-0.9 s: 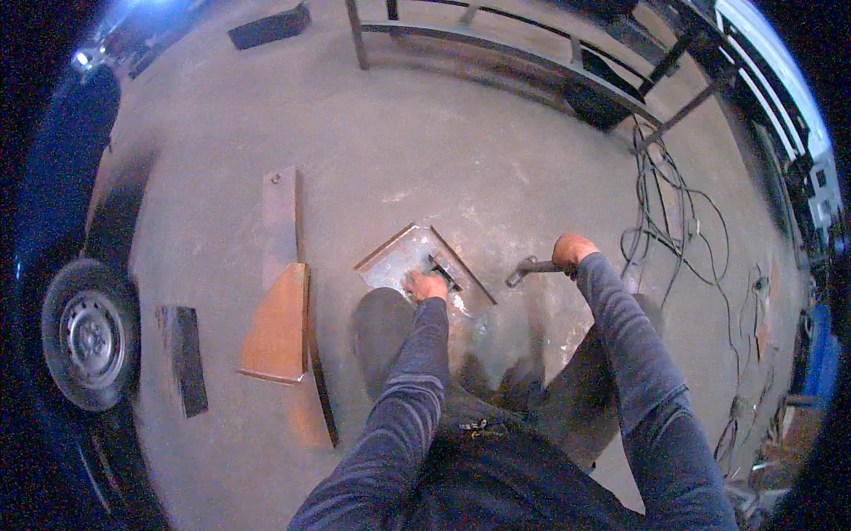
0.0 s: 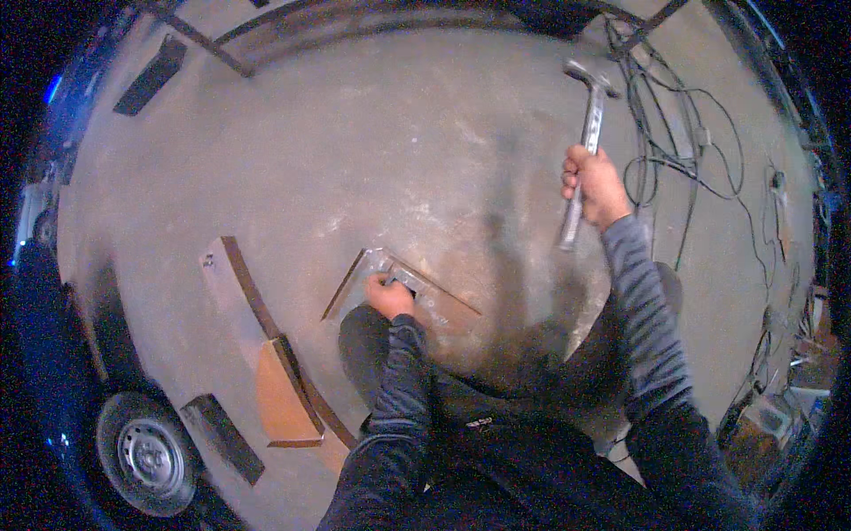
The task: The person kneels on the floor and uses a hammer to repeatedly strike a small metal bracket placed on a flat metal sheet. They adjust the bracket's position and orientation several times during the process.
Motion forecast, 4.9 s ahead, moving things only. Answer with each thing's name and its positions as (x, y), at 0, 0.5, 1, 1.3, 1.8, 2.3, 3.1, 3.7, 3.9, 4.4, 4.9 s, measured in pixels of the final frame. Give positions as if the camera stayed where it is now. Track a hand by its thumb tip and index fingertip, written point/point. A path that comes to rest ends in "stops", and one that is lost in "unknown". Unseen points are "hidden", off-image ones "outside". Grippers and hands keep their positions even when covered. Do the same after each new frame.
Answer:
metal hammer: (588, 146) (551, 159) (520, 214) (521, 202) (530, 187) (466, 247) (479, 189) (458, 281) (490, 222) (487, 247) (510, 233)
small dark metal bracket: (402, 281) (404, 280) (398, 281) (389, 282) (395, 280) (388, 284) (392, 280) (374, 287) (372, 289) (397, 310) (401, 309)
flat silver metal sheet with folded edges: (392, 292) (395, 292) (392, 295) (387, 296) (396, 298) (388, 300) (391, 298) (375, 306) (370, 308) (374, 316) (376, 315)
left hand: (391, 277)/(387, 273) (393, 282)/(388, 276) (388, 282)/(384, 274) (380, 285)/(375, 276) (384, 284)/(379, 275) (377, 288)/(372, 280) (380, 285)/(370, 276) (360, 294)/(351, 286) (357, 290)/(348, 281) (384, 313)/(379, 308) (388, 313)/(382, 309)
right hand: (572, 148)/(574, 153) (530, 179)/(534, 183) (504, 218)/(506, 220) (503, 214)/(505, 218) (509, 203)/(511, 199) (467, 238)/(475, 231) (466, 207)/(471, 201) (460, 296)/(462, 292) (485, 232)/(490, 239) (488, 268)/(487, 250) (506, 250)/(509, 248)

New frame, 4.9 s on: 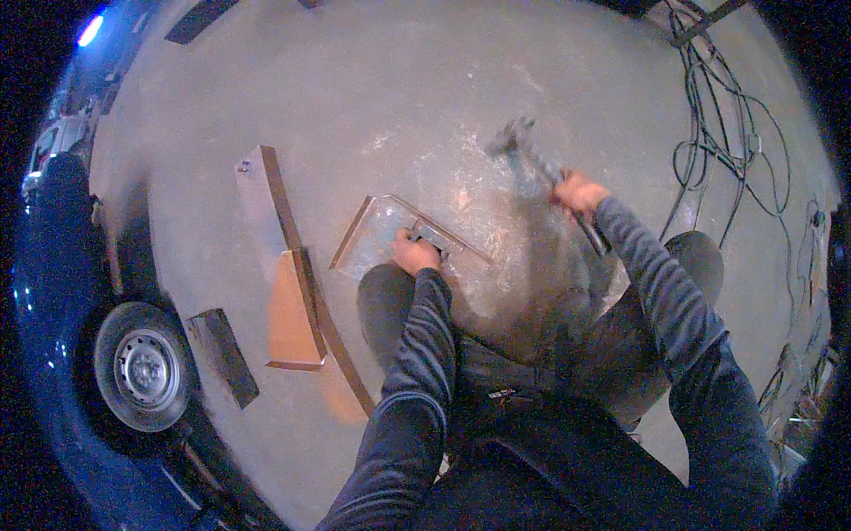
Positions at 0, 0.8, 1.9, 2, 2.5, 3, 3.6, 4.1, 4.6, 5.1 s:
metal hammer: (555, 179) (525, 219) (564, 209) (559, 190) (558, 229) (545, 215) (573, 147) (584, 145) (570, 207) (568, 213)
small dark metal bracket: (431, 242) (437, 248) (439, 246) (429, 247) (450, 251) (440, 254) (447, 251) (443, 249) (461, 256) (459, 258)
left hand: (417, 243)/(412, 238) (423, 248)/(415, 242) (422, 252)/(414, 244) (416, 250)/(409, 242) (435, 250)/(428, 243) (426, 260)/(420, 253) (432, 253)/(425, 245) (432, 253)/(424, 248) (450, 261)/(441, 254) (448, 260)/(441, 254)
right hand: (549, 195)/(552, 196) (530, 218)/(533, 215) (555, 232)/(555, 228) (565, 206)/(566, 203) (563, 249)/(565, 245) (545, 234)/(548, 219) (555, 166)/(558, 163) (580, 148)/(586, 158) (581, 227)/(583, 220) (578, 236)/(581, 227)

